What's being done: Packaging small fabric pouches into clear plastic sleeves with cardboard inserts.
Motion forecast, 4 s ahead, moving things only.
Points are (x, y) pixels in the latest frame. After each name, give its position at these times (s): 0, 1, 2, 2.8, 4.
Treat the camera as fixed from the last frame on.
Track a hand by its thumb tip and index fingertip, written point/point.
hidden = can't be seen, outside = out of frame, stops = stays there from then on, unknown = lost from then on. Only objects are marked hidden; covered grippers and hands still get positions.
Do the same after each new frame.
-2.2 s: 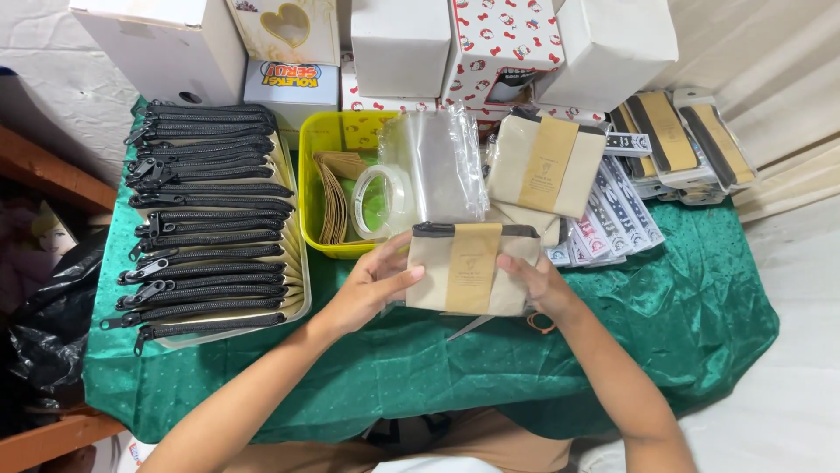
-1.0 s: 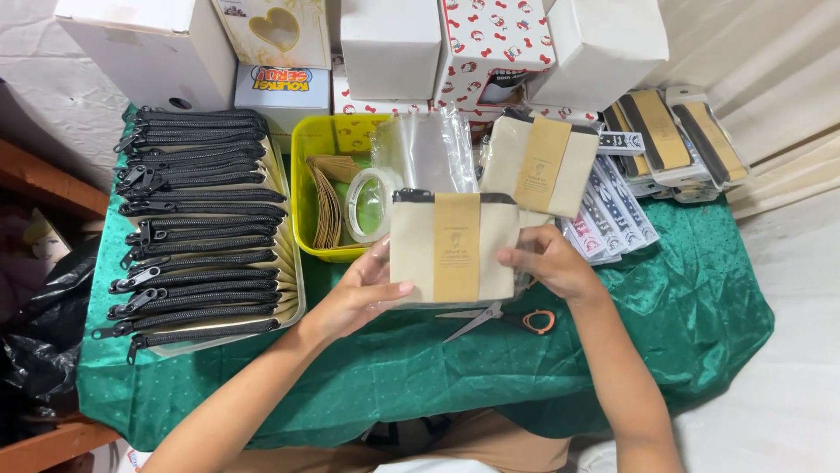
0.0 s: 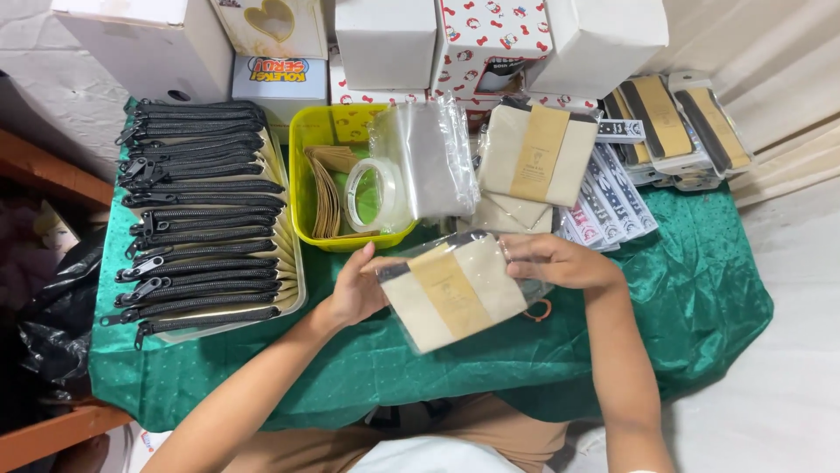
cream pouch with kraft band in clear sleeve: (453, 290) (442, 276) (448, 282) (446, 288) (454, 316)
left hand: (372, 240)/(428, 262) (394, 256)/(410, 242) (400, 276)/(399, 257) (405, 284)/(397, 268) (428, 294)/(421, 249)
right hand: (504, 270)/(482, 273) (493, 274)/(510, 236) (488, 291)/(504, 269) (484, 292)/(494, 283) (510, 302)/(523, 287)

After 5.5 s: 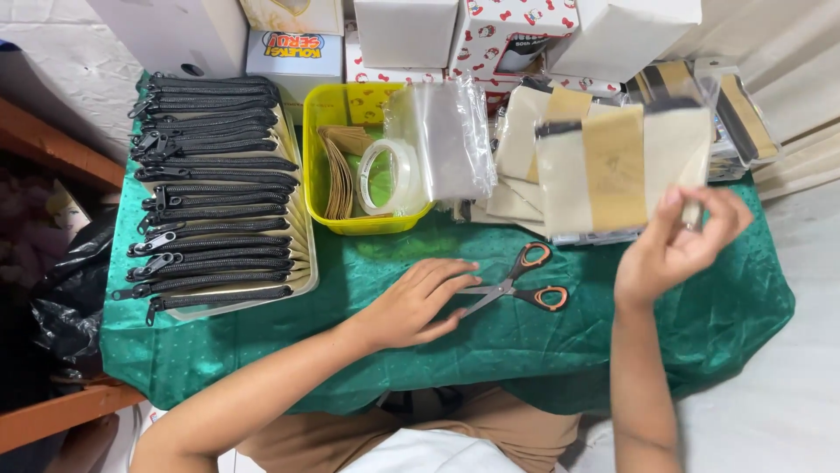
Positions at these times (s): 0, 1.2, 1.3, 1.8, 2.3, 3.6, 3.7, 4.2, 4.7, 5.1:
cream pouch with kraft band in clear sleeve: (619, 168) (566, 165) (561, 178) (494, 312) (468, 278) (474, 276) (470, 278) (475, 279) (475, 282) (466, 291)
left hand: (465, 310)/(476, 281) (453, 303)/(463, 287) (448, 300)/(455, 278) (432, 319)/(417, 298) (429, 277)/(419, 235) (437, 288)/(435, 277) (437, 292)/(434, 278) (438, 289)/(430, 278) (440, 294)/(433, 277) (443, 307)/(429, 287)
right hand: (682, 192)/(686, 192) (617, 160)/(687, 151) (618, 183)/(701, 173) (547, 352)/(537, 320) (506, 287)/(509, 283) (492, 280)/(512, 262) (493, 283)/(512, 265) (493, 282)/(509, 270) (496, 287)/(512, 278) (490, 309)/(505, 295)

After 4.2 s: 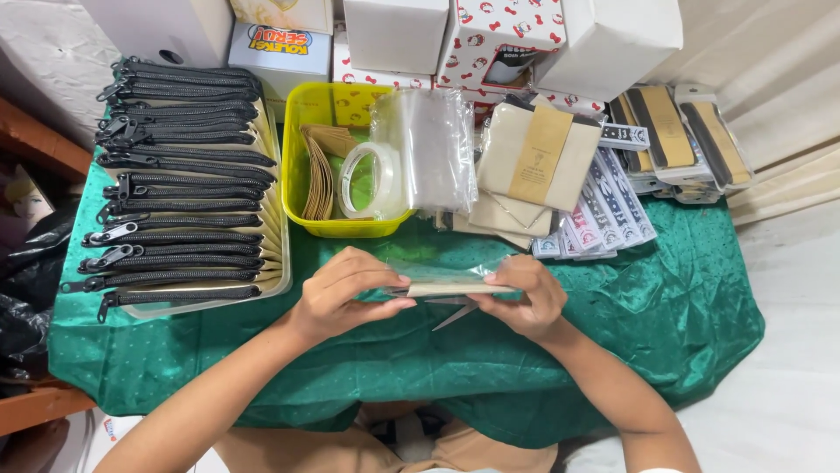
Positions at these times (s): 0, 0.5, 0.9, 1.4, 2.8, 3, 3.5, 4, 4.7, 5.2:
cream pouch with kraft band in clear sleeve: (453, 286) (453, 291) (443, 299) (444, 293) (434, 312) (438, 311) (457, 286) (506, 239) (565, 145) (540, 182)
left hand: (414, 295)/(406, 283) (416, 300)/(410, 282) (419, 314)/(405, 293) (417, 300)/(415, 290) (418, 277)/(409, 272) (420, 270)/(415, 267) (420, 245)/(418, 259) (419, 269)/(433, 240) (441, 315)/(446, 314) (430, 349)/(404, 341)
right hand: (472, 291)/(489, 279) (475, 296)/(492, 288) (468, 319)/(483, 306) (465, 304)/(475, 296) (465, 265)/(479, 285) (460, 260)/(460, 273) (487, 246)/(496, 271) (579, 220)/(572, 233) (556, 165)/(671, 141) (563, 184)/(605, 158)

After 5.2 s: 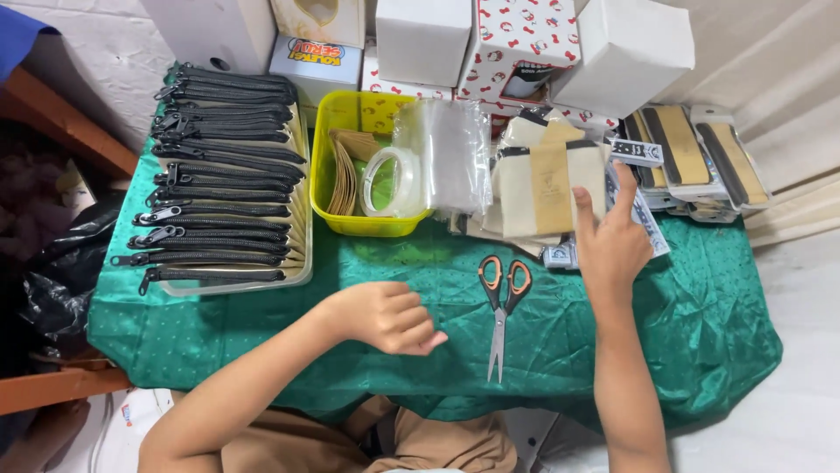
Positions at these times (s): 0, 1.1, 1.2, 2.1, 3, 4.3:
cream pouch with kraft band in clear sleeve: (551, 188) (537, 248) stops
plain cream pouch with black zipper: hidden (428, 279) (447, 284) stops
left hand: (438, 336)/(414, 328) (378, 236)/(380, 220) (407, 249)/(406, 234) (420, 269)/(414, 250) (408, 270)/(424, 252) (410, 267)/(420, 251)
right hand: (573, 189)/(614, 166) (492, 354)/(485, 257) (495, 316)/(492, 260) (482, 265)/(487, 261) (483, 277)/(488, 273) (493, 275)/(493, 267)

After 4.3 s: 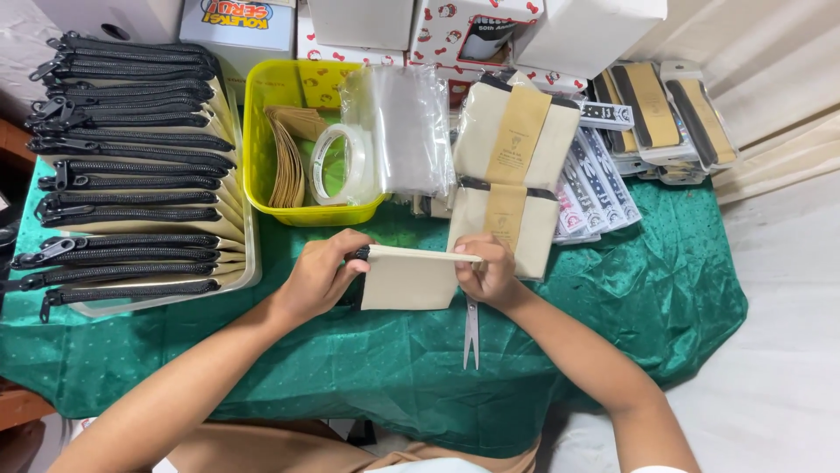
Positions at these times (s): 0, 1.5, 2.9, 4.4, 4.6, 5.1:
plain cream pouch with black zipper: (412, 276) (421, 261) (421, 262) (428, 224) (428, 224) (420, 222)
left hand: (365, 259)/(375, 239) (360, 239)/(386, 234) (365, 242)/(389, 238) (380, 250)/(371, 253) (381, 252)/(374, 253) (371, 251)/(337, 227)
right hand: (459, 259)/(458, 250) (473, 241)/(465, 239) (473, 250)/(459, 237) (477, 212)/(466, 227) (477, 215)/(466, 228) (465, 221)/(510, 231)

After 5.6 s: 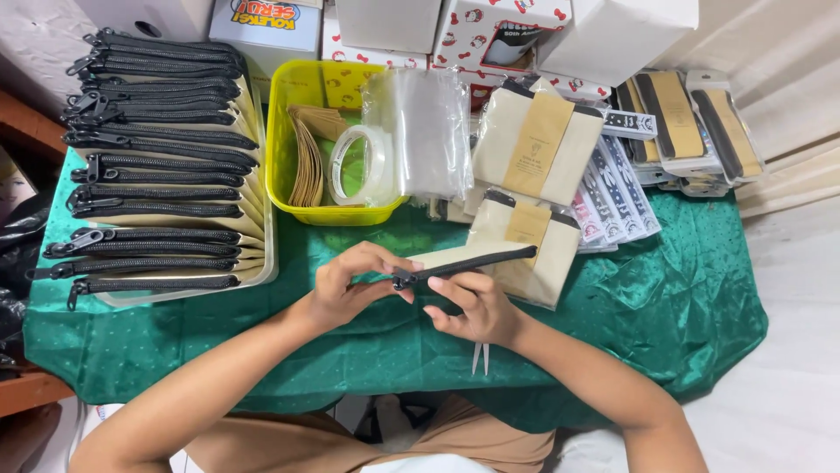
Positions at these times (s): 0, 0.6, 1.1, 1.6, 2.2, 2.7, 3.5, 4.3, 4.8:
plain cream pouch with black zipper: (466, 261) (469, 267) (473, 269) (473, 269) (454, 260) (440, 256) (438, 262) (458, 266) (463, 266)
left hand: (409, 285)/(390, 269) (420, 297)/(399, 314) (418, 305)/(417, 314) (419, 301)/(419, 312) (391, 286)/(406, 286) (363, 266)/(379, 275) (372, 255)/(376, 253) (406, 284)/(424, 294) (410, 282)/(433, 280)
right hand: (432, 305)/(435, 283) (441, 309)/(427, 312) (444, 318)/(436, 315) (443, 314)/(443, 304) (463, 283)/(469, 284) (502, 253)/(507, 259) (492, 306)/(505, 304) (532, 279)/(523, 268) (534, 280)/(521, 270)

